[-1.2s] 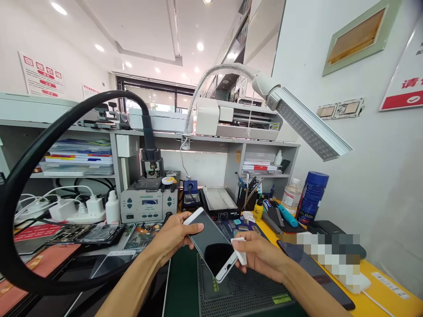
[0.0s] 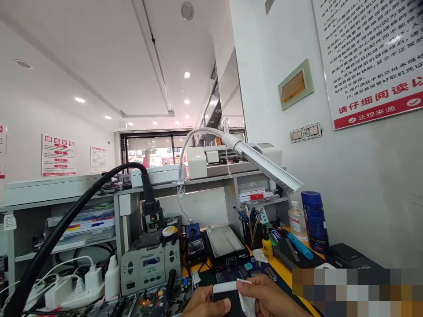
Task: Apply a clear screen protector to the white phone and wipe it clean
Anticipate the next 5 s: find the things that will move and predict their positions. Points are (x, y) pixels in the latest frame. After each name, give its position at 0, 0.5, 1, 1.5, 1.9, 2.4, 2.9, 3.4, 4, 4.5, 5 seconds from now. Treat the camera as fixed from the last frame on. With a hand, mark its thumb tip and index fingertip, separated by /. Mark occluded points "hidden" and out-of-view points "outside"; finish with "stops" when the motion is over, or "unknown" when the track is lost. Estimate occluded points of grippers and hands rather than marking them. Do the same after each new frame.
white smartphone: (228, 301) outside outside outside (224, 271) (217, 280) (223, 292) (241, 316) outside outside outside
white cleaning wipe: (247, 301) (253, 308) (247, 316) (247, 310) (250, 280) (245, 296) outside (251, 279) (251, 280) (254, 295) (256, 296)
left hand: (229, 300)/(237, 299) outside outside (225, 299)/outside (214, 273)/(214, 268) (212, 274)/(212, 266) (222, 274)/(223, 268) (238, 289)/(240, 275) (238, 293)/(242, 280) outside/(254, 311) (246, 312)/(253, 312)
right hand: (234, 278)/(236, 295) (241, 301)/outside (237, 302)/outside (236, 292)/(239, 311) (243, 265)/(241, 273) (239, 280)/(236, 292) (240, 311)/outside (245, 267)/(238, 262) (245, 265)/(245, 280) (239, 278)/(247, 297) (242, 281)/(244, 299)

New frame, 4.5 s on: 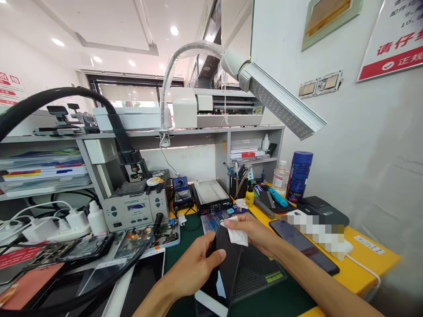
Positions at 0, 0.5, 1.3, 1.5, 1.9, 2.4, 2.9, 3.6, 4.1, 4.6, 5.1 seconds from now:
white smartphone: (221, 269) (217, 266) (213, 230) (212, 229) (216, 232) (205, 232) (205, 254) (196, 245) (211, 262) (211, 274) (214, 211)
white cleaning wipe: (237, 233) (238, 234) (239, 222) (240, 220) (239, 218) (234, 231) (219, 242) (218, 269) (223, 232) (230, 236) (240, 212)
left hand: (231, 251)/(236, 246) (228, 247)/(234, 246) (211, 233)/(209, 227) (209, 232)/(208, 225) (208, 235)/(209, 226) (197, 219)/(196, 219) (208, 218)/(211, 224) (197, 212)/(199, 211) (211, 222)/(215, 227) (222, 233)/(226, 239) (203, 222)/(197, 220)
right hand: (224, 222)/(229, 235) (227, 224)/(227, 236) (231, 206)/(235, 220) (234, 207)/(232, 219) (233, 210)/(230, 218) (228, 223)/(225, 227) (218, 232)/(217, 245) (214, 260)/(222, 264) (221, 225)/(221, 235) (223, 228)/(224, 241) (237, 204)/(235, 205)

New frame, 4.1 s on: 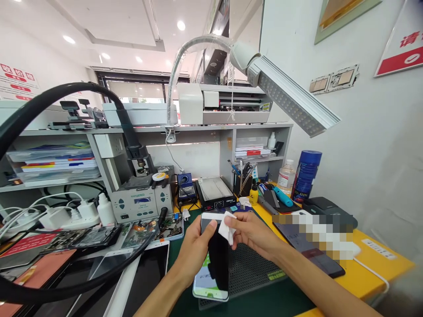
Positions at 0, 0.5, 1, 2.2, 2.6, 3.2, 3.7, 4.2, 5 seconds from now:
white smartphone: (214, 256) (214, 268) (218, 207) (205, 226) (215, 249) (218, 265) (215, 206) (203, 213) (204, 218)
white cleaning wipe: (227, 228) (234, 232) (244, 210) (231, 236) (226, 235) (236, 231) (240, 212) (229, 231) (233, 220)
left hand: (215, 218)/(219, 223) (226, 229)/(229, 235) (207, 218)/(201, 216) (194, 210)/(198, 208) (213, 215)/(216, 219) (222, 225)/(228, 232) (185, 206)/(198, 204) (206, 215)/(209, 214) (216, 218)/(213, 211)
right hand: (225, 221)/(224, 231) (227, 224)/(227, 237) (241, 202)/(239, 203) (228, 221)/(223, 248) (225, 224)/(222, 237) (227, 220)/(227, 234) (238, 208)/(237, 204) (224, 226)/(223, 225) (233, 209)/(228, 219)

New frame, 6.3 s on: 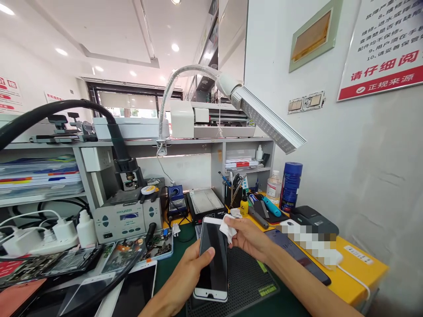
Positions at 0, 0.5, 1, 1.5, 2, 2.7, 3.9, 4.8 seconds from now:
white smartphone: (213, 259) (203, 230) (199, 227) (196, 233) (200, 241) (215, 267) (206, 226) (202, 234)
white cleaning wipe: (228, 229) (231, 229) (227, 244) (225, 240) (224, 270) (226, 230) (230, 232) (228, 237)
left hand: (216, 245)/(223, 237) (197, 234)/(192, 231) (188, 221)/(187, 227) (187, 222)/(188, 229) (200, 229)/(200, 227) (217, 244)/(223, 235) (197, 232)/(195, 229) (189, 221)/(190, 226)
right hand: (226, 218)/(222, 229) (226, 219)/(227, 221) (227, 236)/(218, 210) (220, 228)/(216, 236) (220, 260)/(224, 263) (224, 220)/(218, 222) (227, 219)/(226, 222) (224, 221)/(221, 238)

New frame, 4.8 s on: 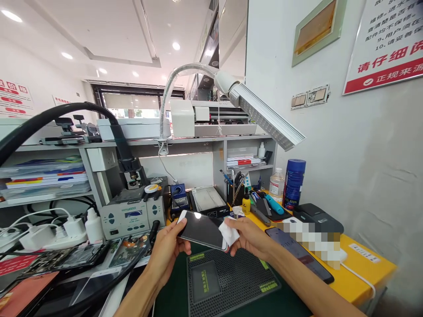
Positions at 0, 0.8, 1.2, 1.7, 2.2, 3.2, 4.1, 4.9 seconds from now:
white smartphone: (203, 231) (206, 256) (209, 264) (205, 264) (199, 221) (214, 251) (206, 225) (197, 226)
white cleaning wipe: (229, 234) (219, 238) (228, 234) (228, 239) (225, 238) (224, 245) (232, 228) (221, 242)
left hand: (190, 219)/(191, 223) (212, 239)/(215, 230) (219, 248)/(222, 237) (211, 246)/(217, 251) (192, 225)/(189, 226) (214, 238)/(219, 236) (191, 222)/(196, 221) (199, 226)/(197, 218)
right hand: (225, 219)/(222, 235) (220, 228)/(219, 234) (224, 221)/(223, 234) (222, 226)/(221, 241) (221, 227)/(220, 232) (219, 231)/(222, 239) (228, 216)/(227, 221) (219, 227)/(218, 237)

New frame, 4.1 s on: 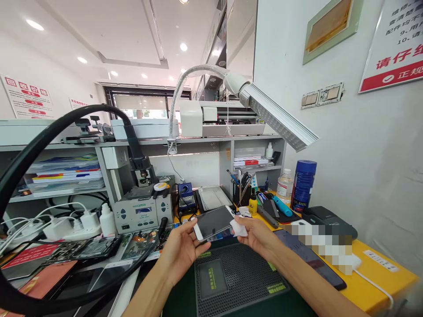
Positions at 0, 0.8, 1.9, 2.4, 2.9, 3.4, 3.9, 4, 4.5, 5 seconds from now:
white smartphone: (213, 224) (204, 224) (217, 247) (207, 224) (205, 228) (204, 253) (213, 270) (217, 258) (207, 227) (209, 231)
white cleaning wipe: (239, 228) (228, 241) (237, 230) (233, 242) (228, 240) (221, 274) (230, 245) (232, 237) (230, 254) (234, 239)
left hand: (198, 220)/(203, 220) (206, 225)/(204, 216) (216, 232)/(220, 233) (198, 220)/(200, 221) (196, 215)/(199, 218) (206, 221)/(210, 234) (225, 240)/(227, 250) (228, 253)/(228, 248) (196, 221)/(194, 222) (198, 218)/(201, 223)
right hand: (235, 216)/(234, 221) (226, 226)/(225, 236) (233, 217)/(232, 226) (228, 230)/(226, 225) (228, 224)/(224, 241) (214, 261)/(224, 269) (225, 227)/(225, 242) (228, 221)/(228, 235) (226, 237)/(230, 244) (229, 224)/(230, 236)

